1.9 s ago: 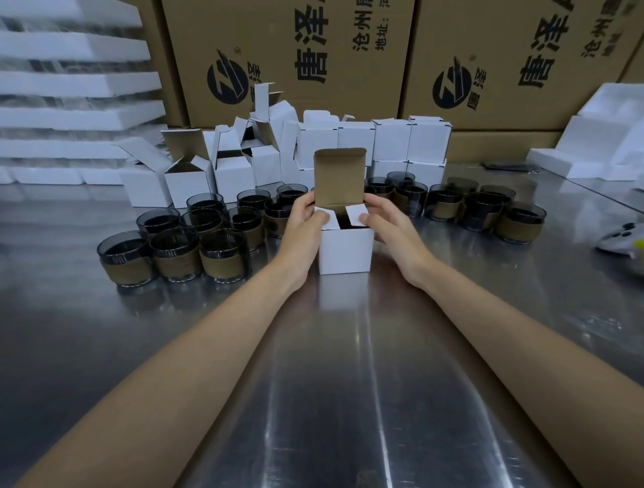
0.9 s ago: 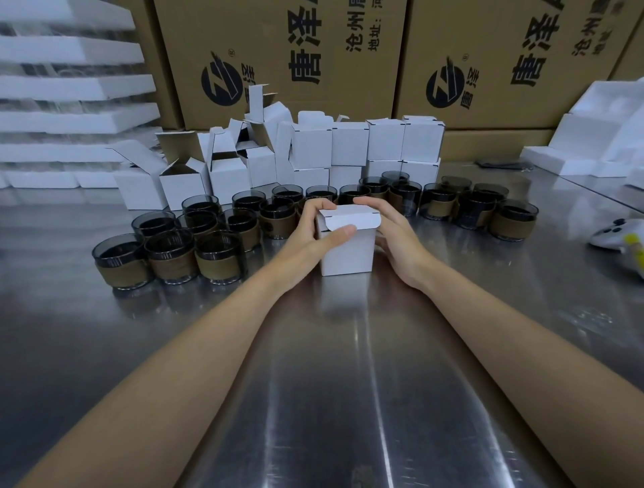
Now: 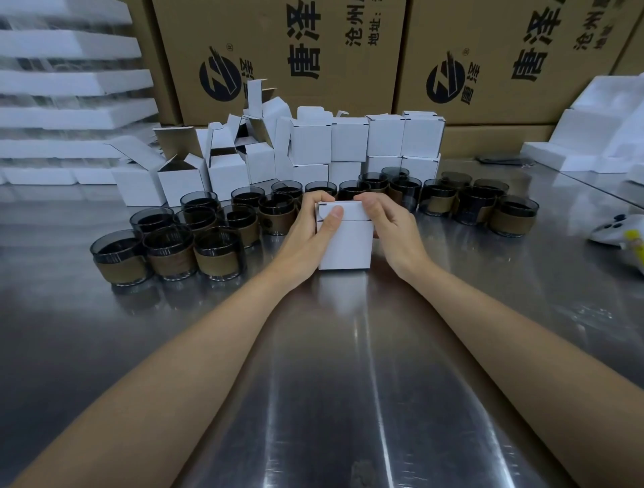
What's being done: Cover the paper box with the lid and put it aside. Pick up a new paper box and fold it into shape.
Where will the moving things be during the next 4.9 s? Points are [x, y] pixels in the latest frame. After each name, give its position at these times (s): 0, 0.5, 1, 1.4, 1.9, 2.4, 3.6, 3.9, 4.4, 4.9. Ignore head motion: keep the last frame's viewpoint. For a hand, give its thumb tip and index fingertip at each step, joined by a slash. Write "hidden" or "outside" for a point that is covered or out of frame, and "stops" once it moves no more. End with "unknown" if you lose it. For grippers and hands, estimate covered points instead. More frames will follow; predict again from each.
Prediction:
small white paper box: [344, 237] [345, 239] [344, 238] [350, 228] [395, 203] [478, 138] [458, 166] stops
left hand: [339, 205]/[334, 203] [337, 218]/[332, 212] [335, 221]/[341, 209] [346, 210]/[331, 187] [336, 209]/[335, 198] [358, 232]/[359, 238] [358, 225]/[362, 231] [350, 216]/[357, 217] [319, 211]/[331, 214] [259, 144]/[249, 145]
right hand: [364, 195]/[352, 201] [358, 210]/[349, 204] [350, 224]/[347, 208] [353, 227]/[358, 197] [398, 199]/[413, 178] [474, 142]/[510, 125] [472, 145]/[474, 141] [382, 181]/[379, 188] [338, 211]/[344, 234] [325, 221]/[333, 241]

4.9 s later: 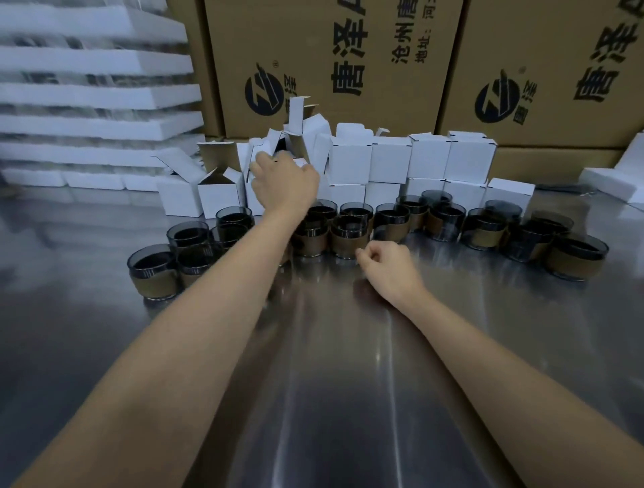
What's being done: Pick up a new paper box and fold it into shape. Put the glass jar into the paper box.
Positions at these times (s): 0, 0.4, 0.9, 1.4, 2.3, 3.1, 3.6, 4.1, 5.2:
small white paper box: [259, 191] [258, 177] [296, 127] [378, 254] [381, 262] [383, 265] [388, 282] [402, 288] [387, 263]
dark glass jar with brown band: [445, 221] [445, 221] [445, 221] [445, 221] [445, 221] [445, 221] [445, 221] [445, 221] [435, 252]
left hand: [297, 165]/[287, 164] [279, 167]/[257, 162] [315, 115]/[296, 88] [386, 240]/[348, 198] [327, 237]/[337, 222] [344, 240]/[359, 227] [365, 249]/[377, 238] [417, 294]/[406, 247] [402, 268]/[367, 211]
right hand: [359, 248]/[367, 270] [358, 249]/[368, 271] [364, 245]/[368, 269] [443, 231]/[431, 232] [430, 238]/[433, 215] [432, 228]/[403, 252] [432, 221]/[443, 256] [437, 238]/[454, 259] [435, 228]/[437, 233]

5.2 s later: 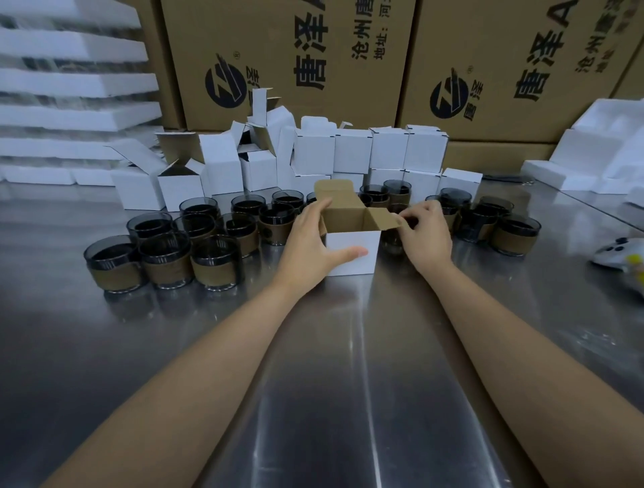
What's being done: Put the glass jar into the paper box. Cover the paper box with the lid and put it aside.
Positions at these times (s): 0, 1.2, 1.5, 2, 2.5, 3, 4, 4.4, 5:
small white paper box: [351, 244] [349, 244] [350, 246] [351, 247] [351, 248] [348, 247] [343, 255] stops
dark glass jar with brown band: [395, 234] [396, 173] [356, 180] [346, 216] [342, 224] [344, 225] hidden hidden hidden
left hand: [365, 248]/[331, 197] [358, 245]/[332, 197] [363, 246]/[331, 194] [359, 246]/[330, 192] [359, 247]/[339, 212] [288, 210]/[295, 190] [330, 214]/[325, 204] [328, 227]/[331, 206] [330, 218]/[341, 220]
right hand: [395, 212]/[397, 217] [412, 173]/[413, 174] [372, 174]/[375, 174] [355, 221]/[359, 215] [355, 222]/[351, 229] [383, 217]/[365, 210] [356, 228]/[340, 216] [356, 223]/[352, 200] [345, 235]/[345, 207]

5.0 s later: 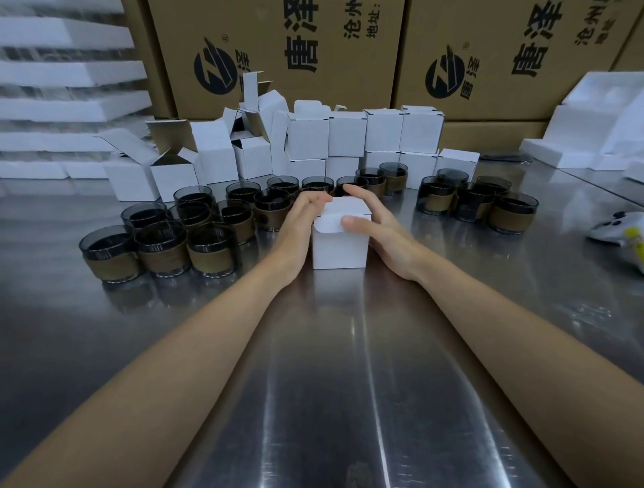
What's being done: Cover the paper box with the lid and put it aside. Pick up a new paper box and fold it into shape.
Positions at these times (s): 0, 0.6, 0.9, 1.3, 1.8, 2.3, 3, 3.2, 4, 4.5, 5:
small white paper box: [340, 236] [341, 237] [340, 236] [345, 234] [459, 136] [460, 136] [458, 135] [463, 135] stops
left hand: [326, 201]/[337, 202] [336, 214]/[341, 200] [338, 217]/[347, 190] [321, 207]/[332, 190] [353, 219]/[367, 218] [355, 214]/[367, 220] [353, 213]/[365, 220] [351, 210]/[361, 213] [324, 210]/[333, 217] [261, 142]/[268, 151] [211, 166]/[197, 170]
right hand: [341, 217]/[340, 190] [344, 214]/[337, 203] [346, 215]/[336, 207] [352, 241]/[350, 201] [459, 138]/[494, 122] [488, 122]/[494, 114] [465, 145]/[480, 119] [427, 122]/[432, 110] [337, 212]/[345, 222] [336, 215]/[341, 224] [333, 219]/[337, 226]

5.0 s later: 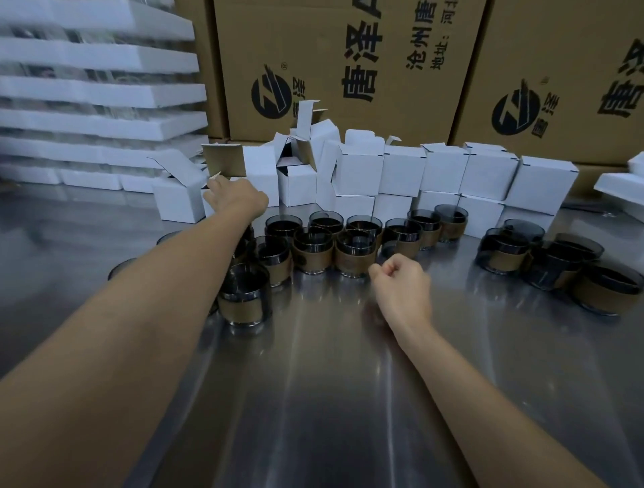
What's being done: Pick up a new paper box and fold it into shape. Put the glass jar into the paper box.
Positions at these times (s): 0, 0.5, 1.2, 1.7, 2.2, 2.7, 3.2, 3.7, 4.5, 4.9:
small white paper box: [223, 195] [245, 155] [411, 268] [392, 285] [395, 281] [388, 288] [394, 300] [409, 308] [410, 292] [410, 294]
dark glass jar with brown band: [502, 252] [502, 252] [502, 252] [502, 252] [502, 252] [502, 252] [502, 252] [502, 252] [475, 260] [470, 269]
left hand: [254, 195]/[240, 196] [270, 164]/[266, 157] [410, 299]/[423, 243] [381, 252]/[372, 235] [341, 252]/[341, 230] [369, 249]/[369, 278] [368, 267]/[380, 248] [426, 319]/[401, 250] [429, 299]/[394, 235] [426, 299]/[393, 233]
right hand: [378, 268]/[382, 279] [378, 268]/[383, 280] [451, 260]/[435, 254] [417, 246]/[424, 240] [450, 264]/[432, 256] [442, 251]/[426, 274] [433, 253]/[417, 252] [483, 249]/[462, 263] [460, 255]/[461, 235] [451, 264]/[453, 253]

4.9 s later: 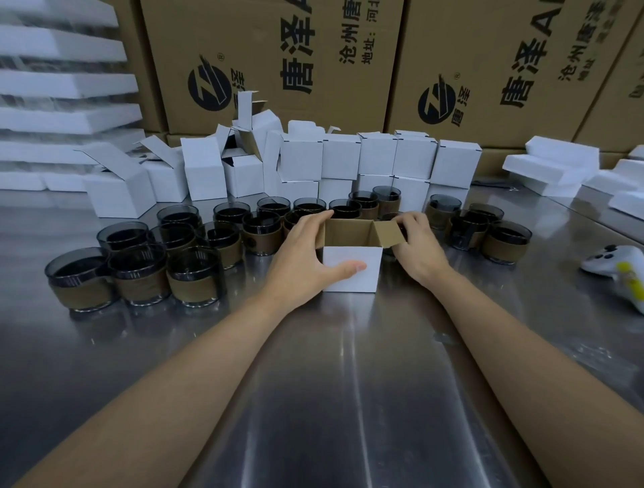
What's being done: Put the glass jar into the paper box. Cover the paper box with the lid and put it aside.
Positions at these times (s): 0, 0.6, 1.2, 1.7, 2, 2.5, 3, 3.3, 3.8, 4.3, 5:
small white paper box: [352, 262] [358, 265] [361, 272] [361, 272] [364, 276] [362, 269] [365, 269] [364, 266] [354, 272] [353, 271] [360, 268]
dark glass jar with brown band: [401, 236] [424, 221] [387, 200] [392, 213] [381, 220] [370, 238] [364, 250] [364, 250] [364, 250] hidden hidden
left hand: [363, 262]/[333, 209] [364, 265]/[341, 209] [369, 272]/[344, 213] [369, 271]/[346, 214] [366, 271]/[343, 208] [366, 264]/[326, 198] [358, 252]/[333, 204] [286, 229]/[303, 213] [332, 228]/[309, 202] [339, 250]/[346, 220] [362, 253]/[351, 224]
right hand: [387, 235]/[389, 225] [434, 198]/[417, 208] [366, 172]/[380, 193] [360, 184]/[379, 193] [344, 185]/[363, 201] [333, 233]/[352, 216] [340, 218]/[352, 217] [427, 215]/[410, 210] [365, 235]/[350, 224] [367, 234]/[363, 213] [373, 231]/[371, 215]

